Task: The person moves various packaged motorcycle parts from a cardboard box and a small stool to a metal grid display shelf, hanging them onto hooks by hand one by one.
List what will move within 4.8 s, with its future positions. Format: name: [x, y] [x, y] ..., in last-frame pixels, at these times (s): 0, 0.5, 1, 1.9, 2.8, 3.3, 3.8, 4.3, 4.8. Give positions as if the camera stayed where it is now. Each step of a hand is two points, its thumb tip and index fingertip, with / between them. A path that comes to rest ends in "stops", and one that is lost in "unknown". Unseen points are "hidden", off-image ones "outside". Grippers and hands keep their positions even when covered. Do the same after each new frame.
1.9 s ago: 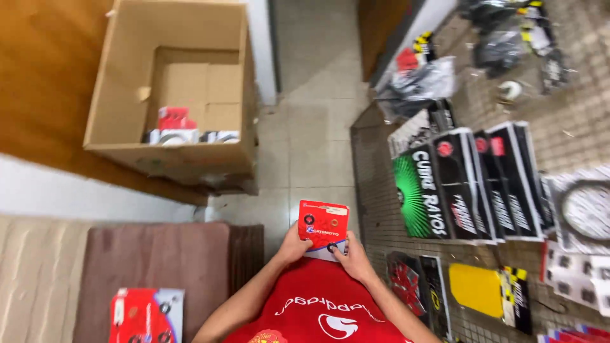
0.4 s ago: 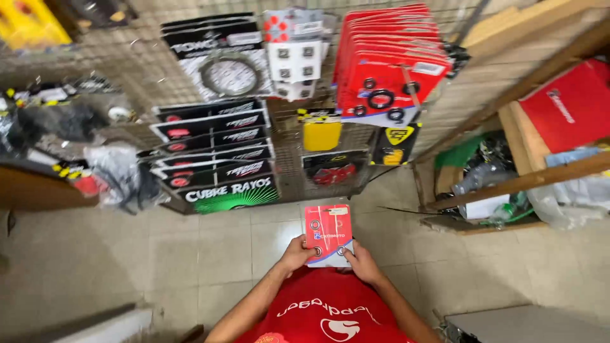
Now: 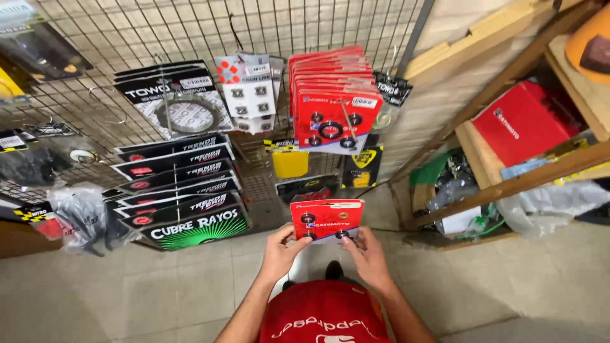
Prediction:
red Catimoto four-seal pack: [327, 221] [346, 178] [340, 156] [332, 130] [332, 130] hidden hidden hidden hidden
left hand: [310, 238]/[310, 232] [321, 205]/[309, 182] [319, 182]/[311, 166] [317, 175]/[308, 171] [253, 332]/[253, 332] outside outside [305, 333]/[312, 329] outside
right hand: [344, 240]/[346, 235] [364, 209]/[364, 197] [363, 182]/[363, 173] [355, 160]/[356, 161] [294, 246]/[300, 245] [226, 282]/[226, 281] [199, 295]/[208, 289] outside outside

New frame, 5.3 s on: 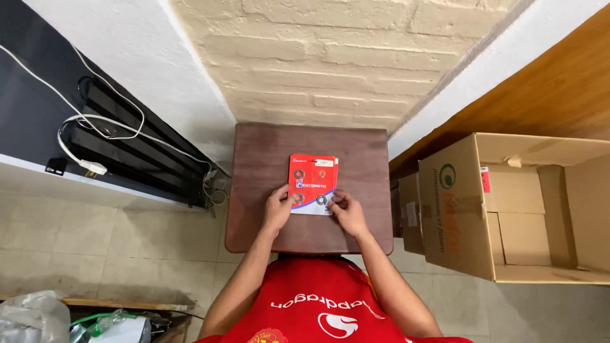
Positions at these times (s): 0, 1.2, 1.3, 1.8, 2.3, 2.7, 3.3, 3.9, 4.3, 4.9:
red Catimoto four-seal pack: [313, 185] [356, 154] [358, 155] [342, 153] [313, 157] [320, 158] [309, 184] [269, 239] [251, 319] outside
left hand: [297, 197]/[290, 188] [320, 194]/[308, 159] [320, 195]/[308, 160] [309, 195]/[293, 162] [288, 206]/[265, 176] [293, 208]/[271, 176] [298, 213]/[294, 204] [275, 262]/[273, 256] [268, 338]/[255, 338] outside
right hand: [327, 205]/[332, 194] [378, 192]/[398, 168] [379, 193]/[400, 169] [365, 188]/[385, 164] [342, 190]/[358, 161] [348, 191]/[367, 163] [317, 211]/[325, 192] [290, 242]/[287, 236] [270, 304]/[265, 301] outside

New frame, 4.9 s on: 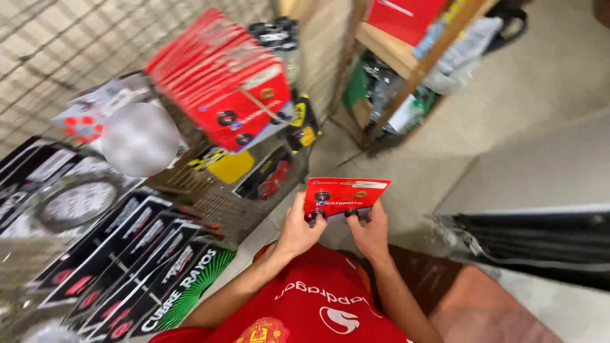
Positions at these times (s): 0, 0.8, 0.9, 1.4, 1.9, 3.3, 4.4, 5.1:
red Catimoto four-seal pack: [343, 198] [304, 154] [301, 152] [256, 111] [277, 114] stops
left hand: [319, 217]/[316, 199] [299, 199]/[275, 184] [296, 196]/[272, 181] [256, 157]/[227, 133] [283, 188]/[262, 163] [308, 222]/[303, 222] outside outside
right hand: [352, 213]/[358, 202] [334, 168]/[341, 125] [330, 163]/[334, 121] [295, 138]/[291, 90] [305, 151]/[298, 120] [352, 311]/[348, 304] outside outside

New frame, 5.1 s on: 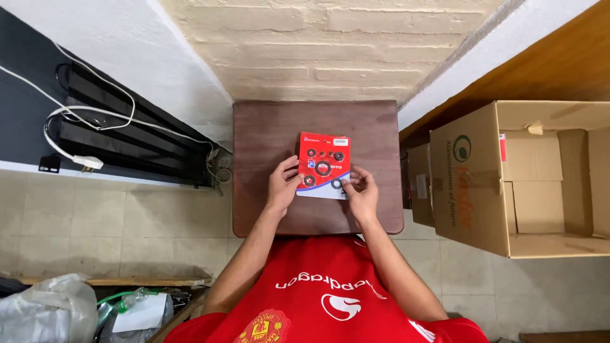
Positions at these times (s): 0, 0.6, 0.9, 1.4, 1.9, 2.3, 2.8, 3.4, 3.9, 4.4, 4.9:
red Catimoto seven-seal pack: [323, 166] [340, 153] [342, 152] [344, 152] [326, 164] [290, 215] [284, 238] [282, 303] outside outside outside
left hand: [302, 177]/[296, 157] [318, 182]/[298, 136] [318, 183]/[299, 137] [317, 182]/[302, 139] [307, 191]/[308, 170] [280, 231]/[282, 219] [282, 258]/[281, 253] [292, 322]/[290, 324] outside outside outside
right hand: [342, 183]/[353, 168] [358, 181]/[378, 145] [358, 184]/[382, 143] [359, 185]/[383, 146] [336, 190]/[342, 169] [298, 227]/[295, 220] [286, 237]/[280, 238] [284, 316]/[278, 323] outside outside outside

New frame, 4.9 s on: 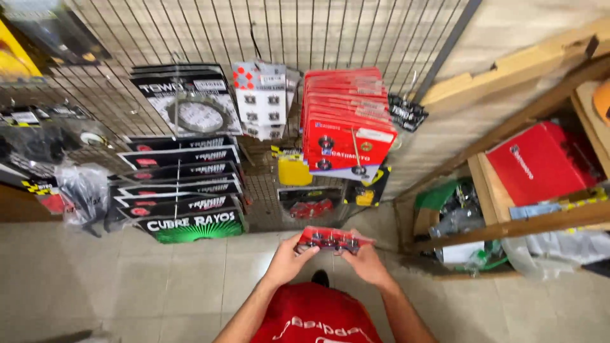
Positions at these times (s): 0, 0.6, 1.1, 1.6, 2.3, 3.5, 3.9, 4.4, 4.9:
red Catimoto seven-seal pack: [332, 242] [356, 210] [347, 186] [349, 165] [331, 154] stops
left hand: [317, 248]/[319, 241] [321, 235]/[313, 200] [321, 211]/[320, 188] [322, 183]/[325, 181] [305, 256]/[303, 257] [319, 291]/[314, 283] outside/[306, 339] outside outside
right hand: [340, 251]/[337, 243] [366, 238]/[386, 212] [363, 212]/[378, 189] [361, 184]/[367, 183] [373, 328]/[382, 332] outside outside outside outside

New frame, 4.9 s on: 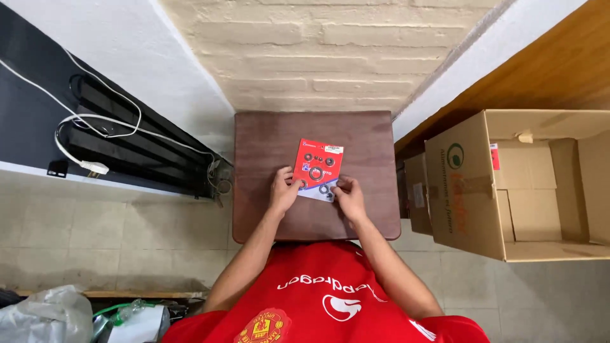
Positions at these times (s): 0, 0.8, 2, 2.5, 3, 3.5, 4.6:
red Catimoto seven-seal pack: [316, 171] [350, 170] [349, 268] outside outside outside outside
left hand: [300, 182]/[290, 169] [334, 195]/[336, 177] [331, 266]/[335, 267] outside outside outside outside
right hand: [331, 187]/[339, 179] [349, 189]/[356, 173] [341, 285]/[342, 282] outside outside outside outside

